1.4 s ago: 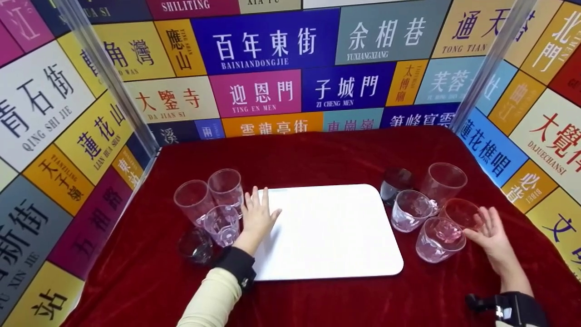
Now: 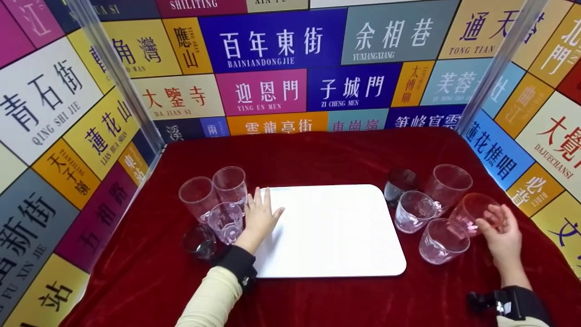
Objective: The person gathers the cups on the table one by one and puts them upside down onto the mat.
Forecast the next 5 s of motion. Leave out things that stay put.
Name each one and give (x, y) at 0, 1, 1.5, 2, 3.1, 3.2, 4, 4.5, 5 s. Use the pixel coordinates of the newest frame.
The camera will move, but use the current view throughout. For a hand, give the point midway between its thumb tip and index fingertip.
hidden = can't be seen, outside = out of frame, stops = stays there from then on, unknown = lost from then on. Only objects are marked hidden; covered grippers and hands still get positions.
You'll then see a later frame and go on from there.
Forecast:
pink translucent cup: (472, 214) (394, 184) (356, 191) (341, 187) (271, 202) (272, 202) (274, 198) (272, 195) (269, 191)
left hand: (282, 194) (305, 189) (340, 183) (334, 178) (283, 186) (283, 186) (285, 183) (292, 172) (294, 180)
right hand: (494, 207) (422, 186) (383, 191) (364, 193) (367, 207) (367, 208) (371, 210) (378, 201) (437, 198)

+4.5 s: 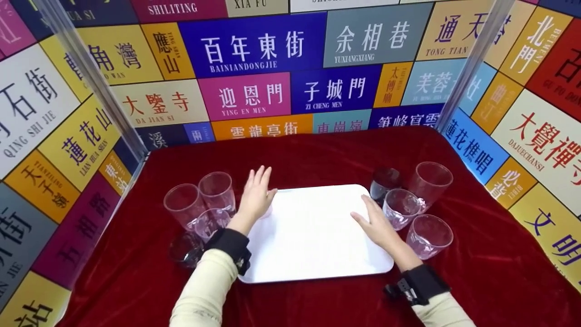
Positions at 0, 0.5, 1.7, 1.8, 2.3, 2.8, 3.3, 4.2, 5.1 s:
short clear cup: (428, 236) (428, 236) (426, 236) (426, 236) (429, 232) (380, 200) (331, 186) (290, 184) (287, 189)
left hand: (279, 175) (281, 183) (268, 193) (267, 194) (265, 193) (282, 187) (315, 185) (304, 176) (302, 183)
right hand: (364, 200) (419, 195) (435, 228) (435, 228) (438, 221) (400, 193) (346, 184) (347, 191) (347, 193)

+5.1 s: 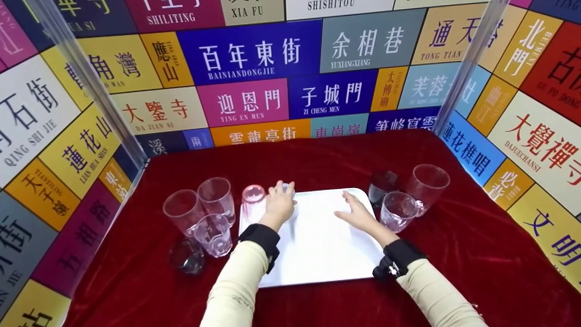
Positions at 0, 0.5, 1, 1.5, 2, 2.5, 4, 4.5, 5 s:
tall clear glass: (185, 213) (185, 213) (185, 213) (189, 213) (188, 213) (167, 194) (300, 176) (307, 180) (327, 175)
left hand: (300, 187) (284, 168) (178, 177) (192, 190) (196, 194) (162, 178) (281, 165) (285, 168) (270, 171)
right hand: (346, 197) (348, 196) (351, 196) (352, 197) (352, 200) (353, 199) (329, 171) (336, 171) (341, 162)

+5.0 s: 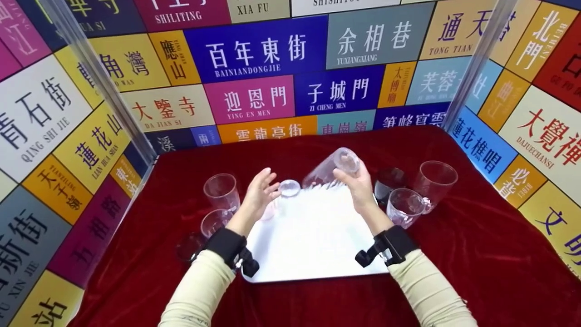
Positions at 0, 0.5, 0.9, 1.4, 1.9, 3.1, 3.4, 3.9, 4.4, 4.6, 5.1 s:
tall clear glass: (331, 171) (318, 189) (319, 188) (319, 187) stops
tall clear glass: (434, 184) (434, 184) (434, 184) (434, 184) (434, 184) (434, 184) (434, 185) (434, 185) (442, 150) (418, 150) (366, 162)
left hand: (275, 167) (273, 171) (271, 173) (269, 176) (270, 179) (281, 188) (278, 189) (275, 190) (276, 188) (283, 184) (297, 172)
right hand: (346, 159) (324, 179) (324, 179) (326, 177) (326, 174) (455, 176) (447, 176) (442, 176) (458, 144) (436, 144) (387, 156)

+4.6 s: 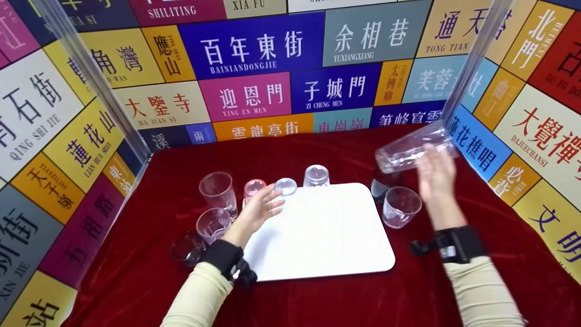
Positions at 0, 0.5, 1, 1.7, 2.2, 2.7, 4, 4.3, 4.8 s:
tall clear glass: (415, 149) (363, 160) (329, 172) (309, 171) (261, 205) (256, 222) (250, 218) stops
left hand: (280, 183) (294, 170) (317, 167) (304, 171) (278, 203) (266, 208) (275, 183) (274, 173) (275, 169)
right hand: (433, 143) (384, 154) (353, 168) (356, 166) (361, 176) (355, 187) (420, 193) (414, 198) (409, 195)

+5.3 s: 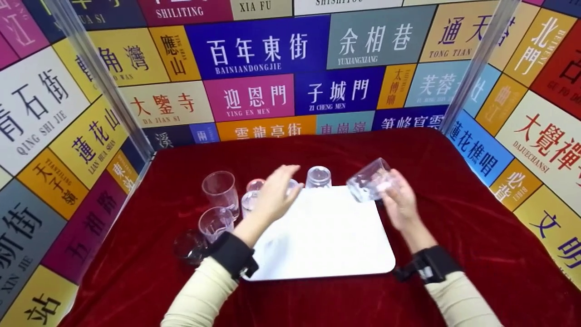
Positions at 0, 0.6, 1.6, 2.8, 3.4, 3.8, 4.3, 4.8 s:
short clear cup: (370, 181) (338, 183) (292, 197) (290, 223) stops
left hand: (306, 171) (336, 183) (318, 198) (303, 213) (310, 212) (304, 202) (303, 198) (300, 198)
right hand: (392, 175) (356, 177) (378, 172) (415, 175) (406, 177) (400, 176) (399, 178) (401, 165)

